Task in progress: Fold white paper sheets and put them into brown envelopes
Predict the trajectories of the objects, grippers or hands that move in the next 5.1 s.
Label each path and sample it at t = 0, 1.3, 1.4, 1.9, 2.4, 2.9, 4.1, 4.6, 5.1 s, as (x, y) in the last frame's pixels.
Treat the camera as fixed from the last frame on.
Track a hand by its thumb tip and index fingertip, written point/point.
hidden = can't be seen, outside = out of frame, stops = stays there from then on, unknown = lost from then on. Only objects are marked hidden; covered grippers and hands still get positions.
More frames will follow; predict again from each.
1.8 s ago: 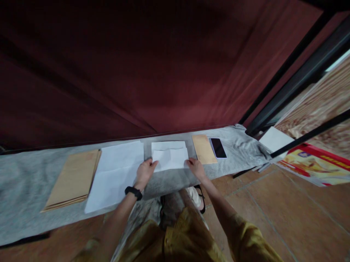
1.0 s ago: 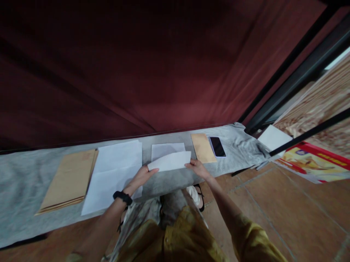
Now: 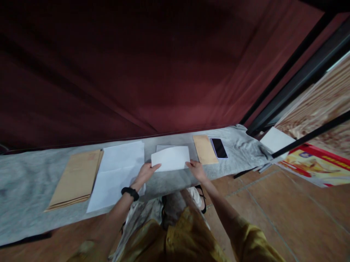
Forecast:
left hand: (160, 165)/(158, 169) (159, 153)/(155, 157) (159, 153)/(155, 158) (167, 161)/(165, 155) (169, 166)/(167, 158) (167, 166)/(163, 157) (166, 157)/(161, 150) stops
right hand: (187, 163)/(187, 168) (188, 158)/(190, 162) (188, 158)/(190, 161) (188, 158)/(190, 160) (185, 159)/(187, 154) (178, 164)/(180, 156) (182, 161)/(186, 153) (171, 157)/(173, 149) (182, 156)/(186, 148)

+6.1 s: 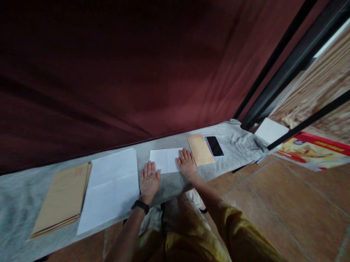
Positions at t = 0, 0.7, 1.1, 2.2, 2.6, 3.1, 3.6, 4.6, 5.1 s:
folded white paper sheet: (166, 161) (166, 161) (166, 161) (162, 179) (161, 175) (161, 173) stops
left hand: (159, 171)/(154, 163) (169, 179)/(166, 169) (169, 180)/(166, 169) (153, 204)/(160, 196) (152, 187)/(152, 190) (150, 179)/(145, 174) (149, 180)/(149, 175) stops
right hand: (178, 159)/(181, 151) (184, 164)/(185, 156) (183, 162)/(182, 162) (179, 194)/(174, 193) (177, 178)/(176, 179) (175, 174)/(177, 174) (175, 171)/(176, 175) (173, 169)/(177, 170) (173, 170)/(177, 170)

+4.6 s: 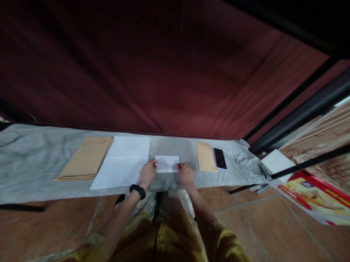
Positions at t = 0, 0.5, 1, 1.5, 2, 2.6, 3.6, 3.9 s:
left hand: (155, 167)/(156, 163) (154, 166)/(156, 163) (154, 167)/(156, 164) (169, 178)/(170, 170) (168, 181)/(169, 171) (166, 176)/(165, 168) (169, 167)/(165, 159) (168, 167)/(166, 159)
right hand: (178, 165)/(181, 168) (178, 166)/(181, 168) (178, 166)/(180, 167) (179, 166)/(180, 167) (166, 169)/(166, 163) (170, 170)/(171, 162) (179, 165)/(179, 163) (172, 168)/(172, 162)

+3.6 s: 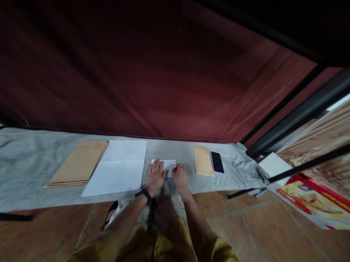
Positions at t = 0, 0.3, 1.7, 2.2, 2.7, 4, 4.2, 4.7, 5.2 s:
right hand: (176, 170)/(176, 167) (169, 173)/(169, 166) (175, 181)/(172, 176) (166, 183)/(164, 175) (167, 180)/(166, 173) (169, 179)/(175, 169) (172, 179)/(174, 170) (175, 179)/(177, 170) (165, 176)/(165, 168)

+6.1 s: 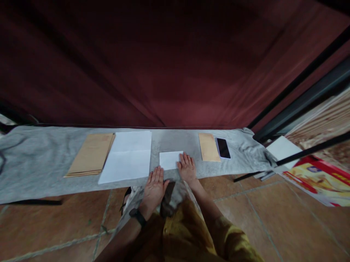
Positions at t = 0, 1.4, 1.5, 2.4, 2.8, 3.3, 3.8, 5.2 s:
left hand: (167, 181)/(163, 170) (166, 172)/(172, 164) (167, 173)/(172, 164) (164, 174)/(170, 166) (165, 171)/(169, 163) (171, 164)/(172, 155) (168, 165)/(170, 156) (171, 174)/(169, 163)
right hand: (179, 163)/(181, 155) (177, 169)/(174, 163) (177, 169)/(174, 163) (182, 165)/(182, 158) (180, 162)/(180, 154) (175, 162)/(173, 156) (169, 159)/(168, 154) unknown

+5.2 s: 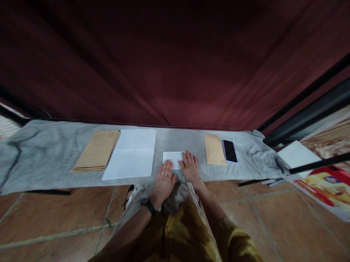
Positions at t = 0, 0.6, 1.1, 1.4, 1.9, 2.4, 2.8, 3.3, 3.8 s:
folded white paper sheet: (174, 160) (174, 160) (176, 160) (175, 160) (175, 159) (184, 151) (180, 158) (177, 159) (176, 159)
left hand: (173, 175)/(172, 163) (173, 182)/(167, 169) (173, 183)/(171, 170) (170, 175)/(168, 167) (168, 163)/(164, 158) (170, 158)/(167, 155) (172, 166)/(170, 159) (166, 164)/(164, 154) (174, 173)/(179, 163)

